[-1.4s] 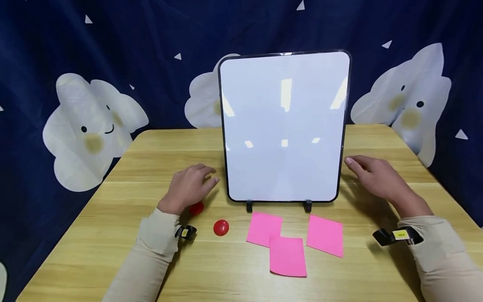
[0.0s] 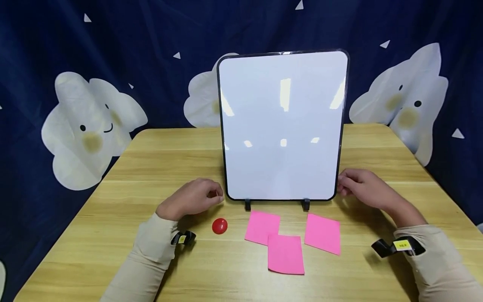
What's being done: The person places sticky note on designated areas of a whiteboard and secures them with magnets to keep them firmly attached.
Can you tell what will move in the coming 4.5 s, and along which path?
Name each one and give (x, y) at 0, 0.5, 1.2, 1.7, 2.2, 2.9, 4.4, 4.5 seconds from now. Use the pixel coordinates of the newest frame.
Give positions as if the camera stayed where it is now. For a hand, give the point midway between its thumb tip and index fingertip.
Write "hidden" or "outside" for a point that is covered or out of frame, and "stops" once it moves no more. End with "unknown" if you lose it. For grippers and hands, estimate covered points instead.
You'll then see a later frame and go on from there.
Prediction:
pink sticky note: (323, 233) (323, 233) (323, 233) (323, 232) (325, 222) (318, 218) (337, 202) (338, 203)
round red magnet: (220, 226) (220, 226) (220, 226) (219, 226) (220, 224) (220, 217) (220, 212) (220, 211)
left hand: (221, 200) (219, 210) (222, 215) stops
right hand: (339, 183) (336, 203) (334, 221) (335, 221) (336, 214) (334, 211) (343, 199) (345, 199)

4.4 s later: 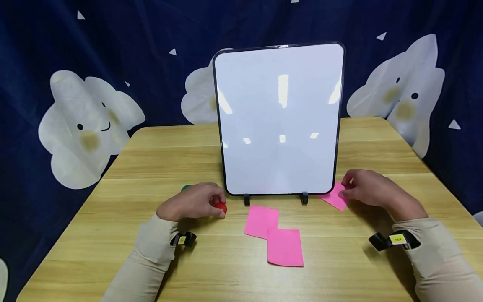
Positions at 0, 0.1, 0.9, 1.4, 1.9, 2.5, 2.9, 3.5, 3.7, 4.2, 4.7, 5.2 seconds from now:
pink sticky note: (335, 195) (336, 196) (340, 191) (342, 189) (343, 181) (345, 169) (350, 157) (355, 151) (357, 149) (363, 144) (362, 142) (349, 144)
right hand: (342, 192) (343, 192) (345, 188) (348, 184) (347, 175) (354, 164) (361, 155) (371, 152) (373, 150) (380, 147) (377, 146) (367, 146)

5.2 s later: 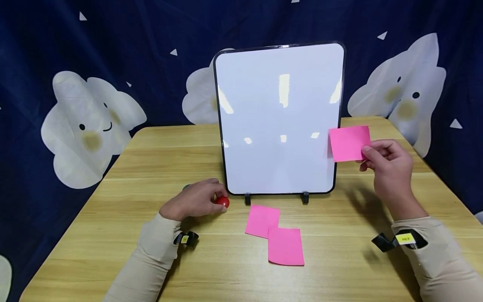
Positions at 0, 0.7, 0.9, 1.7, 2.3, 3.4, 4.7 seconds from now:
pink sticky note: (349, 143) (340, 138) (338, 132) (329, 124) (324, 125) (321, 130) (320, 130)
round red magnet: (222, 202) (222, 202) (222, 202) (223, 202) (222, 202) (222, 201) (216, 185)
left hand: (224, 207) (225, 206) (225, 206) (225, 206) (225, 206) (225, 205) (218, 188)
right hand: (367, 146) (356, 142) (354, 136) (344, 127) (338, 128) (332, 132) (330, 135)

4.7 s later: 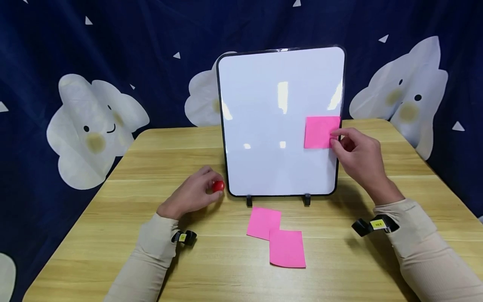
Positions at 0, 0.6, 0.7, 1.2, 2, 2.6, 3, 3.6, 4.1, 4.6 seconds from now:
round red magnet: (218, 186) (212, 174) (212, 173) (210, 169) (224, 161) (247, 158) (261, 154) (276, 146) (288, 139) (296, 133)
left hand: (220, 190) (213, 175) (213, 175) (212, 169) (225, 161) (249, 160) (262, 156) (278, 145) (290, 139) (298, 133)

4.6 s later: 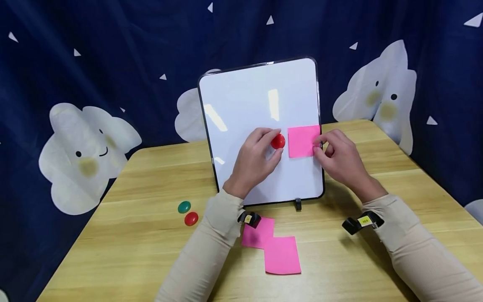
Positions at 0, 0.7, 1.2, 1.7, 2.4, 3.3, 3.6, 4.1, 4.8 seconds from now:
round red magnet: (278, 141) (292, 134) (299, 130) (304, 129) (303, 129) (302, 130) stops
left hand: (279, 140) (294, 136) (301, 130) (306, 129) (305, 130) (302, 131) (291, 141) (265, 170) (248, 177)

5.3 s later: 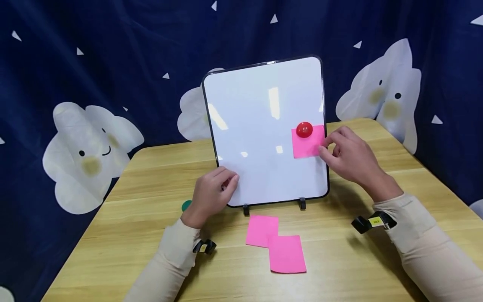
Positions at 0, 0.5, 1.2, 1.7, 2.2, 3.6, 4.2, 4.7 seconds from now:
pink sticky note: (287, 254) (287, 254) (287, 254) (287, 254) (287, 254) (287, 254) (285, 249) (282, 241)
left hand: (236, 180) (230, 184) (216, 185) (208, 187) (201, 193) (199, 211) (197, 217) (197, 216)
right hand: (322, 149) (320, 153) (299, 173) (287, 192) (281, 211) (283, 235) (283, 234) (281, 229)

